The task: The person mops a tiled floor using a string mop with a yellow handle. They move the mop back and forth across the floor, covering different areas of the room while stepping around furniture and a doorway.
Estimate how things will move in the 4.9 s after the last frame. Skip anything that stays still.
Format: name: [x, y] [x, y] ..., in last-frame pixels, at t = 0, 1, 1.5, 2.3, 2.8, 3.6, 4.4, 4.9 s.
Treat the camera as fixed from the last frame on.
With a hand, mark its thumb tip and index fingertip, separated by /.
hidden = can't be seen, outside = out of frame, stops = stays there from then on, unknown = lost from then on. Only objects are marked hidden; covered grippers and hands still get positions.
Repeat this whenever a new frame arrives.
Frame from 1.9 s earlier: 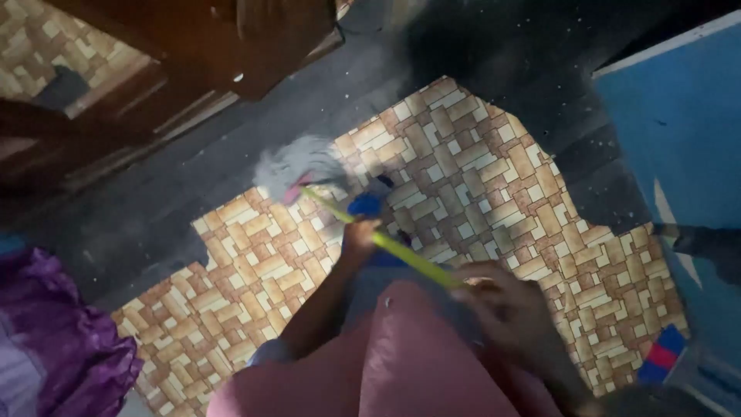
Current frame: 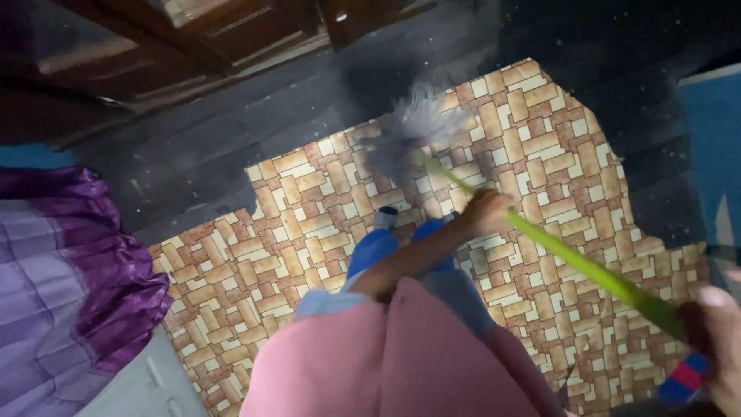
string mop with yellow handle: [516, 220] [624, 143] [628, 239] [492, 236] [552, 227] [464, 264] [376, 267] [645, 227]
left hand: [510, 221]/[511, 209] [603, 192]/[615, 183] [584, 241]/[586, 238] [482, 237]/[479, 227] [543, 216]/[540, 219] [469, 256]/[471, 238] [407, 270]/[407, 263] [630, 257]/[628, 257]
right hand: [673, 283]/[686, 270] [668, 281]/[683, 265] outside [662, 292]/[652, 278] [699, 332]/[723, 325] [595, 354]/[599, 334] [519, 327]/[514, 331] outside

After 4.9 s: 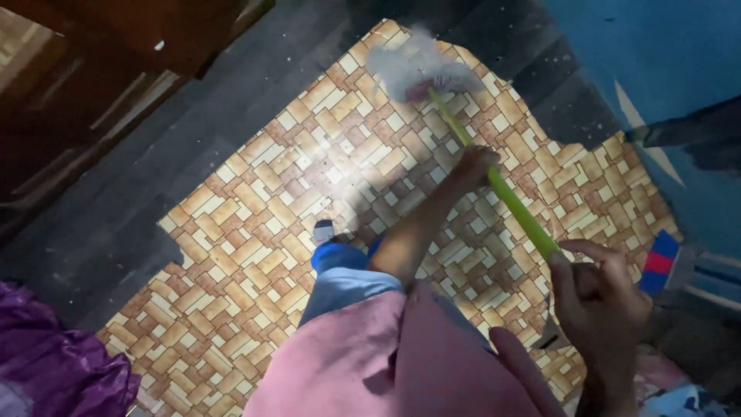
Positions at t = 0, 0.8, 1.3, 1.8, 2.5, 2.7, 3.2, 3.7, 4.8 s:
string mop with yellow handle: [465, 139] [527, 149] [371, 261] [373, 242] [239, 311] [364, 288] [287, 332] [376, 295] [348, 249]
left hand: [499, 174]/[496, 175] [521, 188]/[533, 179] [382, 252]/[383, 243] [395, 221]/[390, 215] [305, 283]/[305, 276] [395, 255]/[387, 250] [315, 307]/[313, 305] [398, 268]/[400, 266] [377, 226]/[378, 224]
right hand: [560, 263]/[573, 255] [617, 279]/[617, 272] [469, 305]/[470, 285] [444, 333]/[457, 320] [321, 351]/[322, 339] [396, 396]/[407, 373] [340, 356]/[336, 362] [437, 405]/[448, 385] [369, 370]/[375, 347]

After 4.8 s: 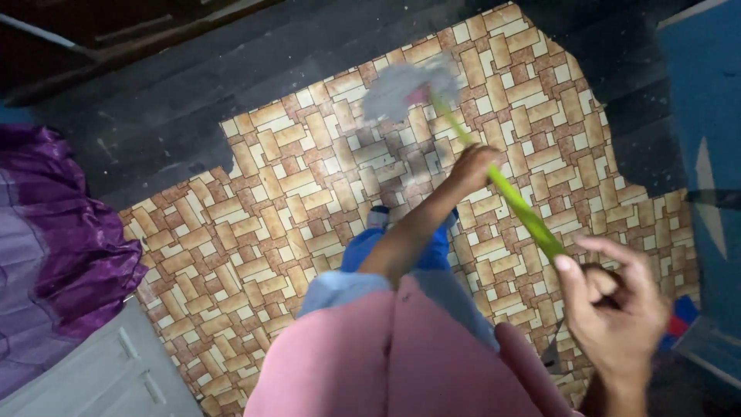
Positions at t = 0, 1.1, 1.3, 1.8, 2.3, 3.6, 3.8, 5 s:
string mop with yellow handle: [494, 174] [472, 176] [431, 214] [426, 237] [447, 223] [314, 189] [366, 166] [461, 197]
left hand: [490, 176]/[495, 172] [479, 177]/[479, 173] [432, 207]/[434, 204] [434, 233]/[427, 216] [456, 226]/[456, 209] [355, 197]/[354, 207] [407, 186]/[404, 189] [477, 188]/[472, 191]
right hand: [561, 264]/[581, 242] [586, 242]/[615, 228] [584, 218]/[588, 210] [577, 258]/[581, 241] [608, 189]/[614, 173] [425, 273]/[416, 267] [491, 274]/[482, 267] [528, 291]/[540, 265]

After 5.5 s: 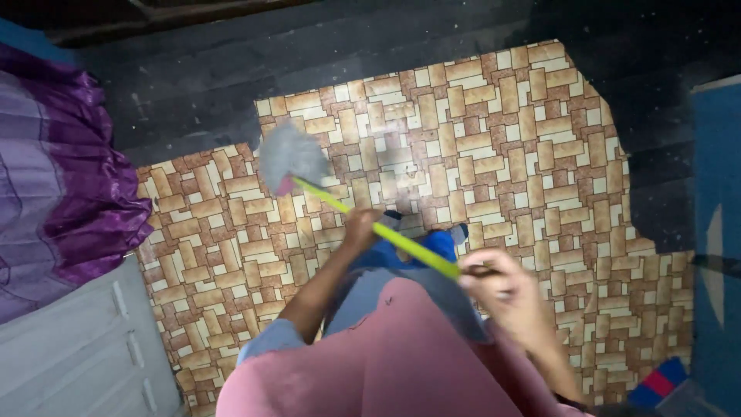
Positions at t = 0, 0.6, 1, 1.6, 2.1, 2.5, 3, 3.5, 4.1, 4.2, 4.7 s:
string mop with yellow handle: [343, 207] [512, 214] [340, 183] [513, 243] [333, 262] [440, 275] [264, 294] [321, 264] [127, 252] [149, 248] [304, 279]
left hand: [386, 226]/[385, 223] [509, 212]/[509, 216] [379, 211]/[379, 200] [505, 241]/[508, 243] [367, 263]/[370, 268] [474, 286]/[477, 289] [319, 274]/[318, 275] [385, 263]/[388, 268] [210, 257]/[209, 254] [230, 254]/[226, 252] [350, 263]/[350, 266]
right hand: [468, 282]/[466, 267] [586, 313]/[624, 293] [455, 266]/[458, 253] [601, 339]/[639, 326] [447, 359]/[451, 353] outside [356, 379]/[351, 374] [352, 415]/[359, 411] [193, 316]/[188, 315] [219, 321]/[211, 315] [261, 397]/[274, 397]

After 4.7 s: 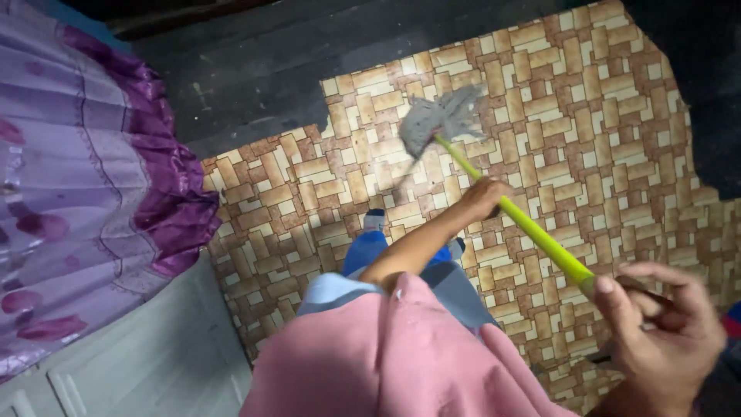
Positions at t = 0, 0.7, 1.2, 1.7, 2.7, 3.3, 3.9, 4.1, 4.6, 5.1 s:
string mop with yellow handle: [506, 205] [553, 264] [592, 257] [599, 282] [522, 316] [487, 338] [602, 327] [645, 314] [472, 303] [697, 266]
left hand: [502, 204]/[504, 206] [529, 258]/[532, 257] [550, 248]/[555, 249] [562, 278]/[562, 275] [501, 300]/[503, 300] [465, 315]/[469, 315] [573, 302]/[579, 304] [607, 291]/[614, 297] [470, 307]/[470, 298] [663, 289]/[675, 289]
right hand: [602, 278]/[626, 271] [705, 366]/[720, 356] outside outside outside/[691, 405] outside outside outside [664, 375]/[654, 368] outside

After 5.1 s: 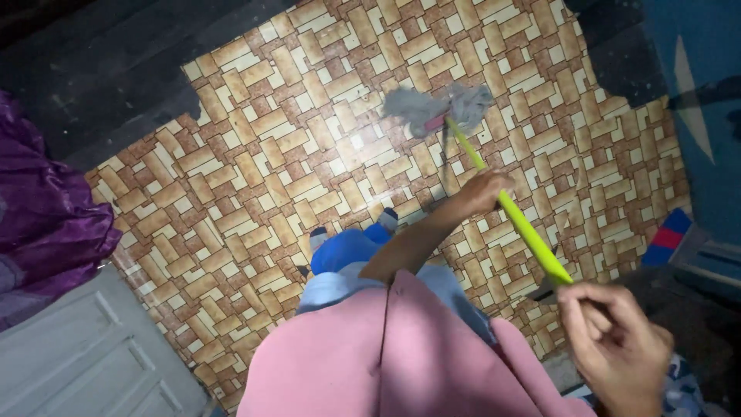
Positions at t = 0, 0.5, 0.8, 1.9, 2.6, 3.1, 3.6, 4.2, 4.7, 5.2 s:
string mop with yellow handle: [479, 163] [335, 188] [435, 176] [447, 116] [455, 100] [610, 116] [554, 135] [606, 167] [468, 236] [510, 256]
left hand: [500, 202]/[508, 199] [370, 210]/[371, 211] [430, 164]/[427, 166] [437, 135]/[433, 142] [450, 126]/[449, 126] [566, 137]/[578, 131] [526, 154]/[529, 148] [593, 169]/[584, 166] [458, 231]/[456, 229] [503, 247]/[504, 241]
right hand: [573, 293]/[575, 291] [482, 248]/[477, 251] [598, 219]/[586, 209] [619, 136]/[610, 126] [595, 118]/[584, 127] outside outside outside [626, 294]/[622, 289] [674, 349]/[672, 348]

